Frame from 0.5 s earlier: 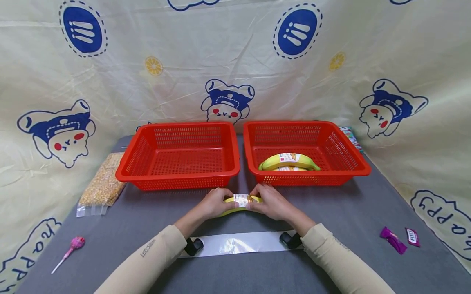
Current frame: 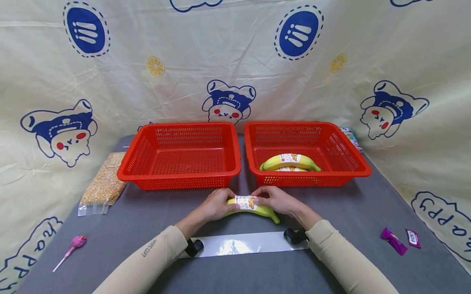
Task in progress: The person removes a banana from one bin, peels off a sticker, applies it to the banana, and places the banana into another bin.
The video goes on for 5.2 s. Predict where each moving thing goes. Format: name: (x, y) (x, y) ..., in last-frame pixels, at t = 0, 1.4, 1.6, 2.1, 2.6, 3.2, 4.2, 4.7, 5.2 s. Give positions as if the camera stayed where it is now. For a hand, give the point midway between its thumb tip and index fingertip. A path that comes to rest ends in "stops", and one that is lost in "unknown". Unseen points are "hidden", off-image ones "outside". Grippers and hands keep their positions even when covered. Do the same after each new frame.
left hand: (246, 202) (248, 197) (249, 203) (246, 202) (247, 203) (247, 205) (236, 208) stops
right hand: (259, 199) (258, 202) (258, 200) (253, 204) (260, 204) (261, 205) (260, 206) (285, 194) (319, 179)

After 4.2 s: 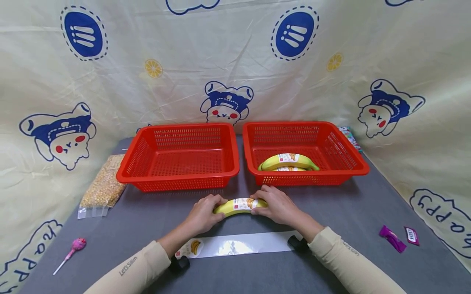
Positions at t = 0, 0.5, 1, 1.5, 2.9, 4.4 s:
yellow banana with sticker: (245, 205) (246, 206) (246, 207) (246, 206) (300, 155) (289, 165)
left hand: (235, 208) (236, 208) (235, 208) (235, 208) (284, 157) (282, 164)
right hand: (259, 206) (283, 193) (317, 178) (325, 173) stops

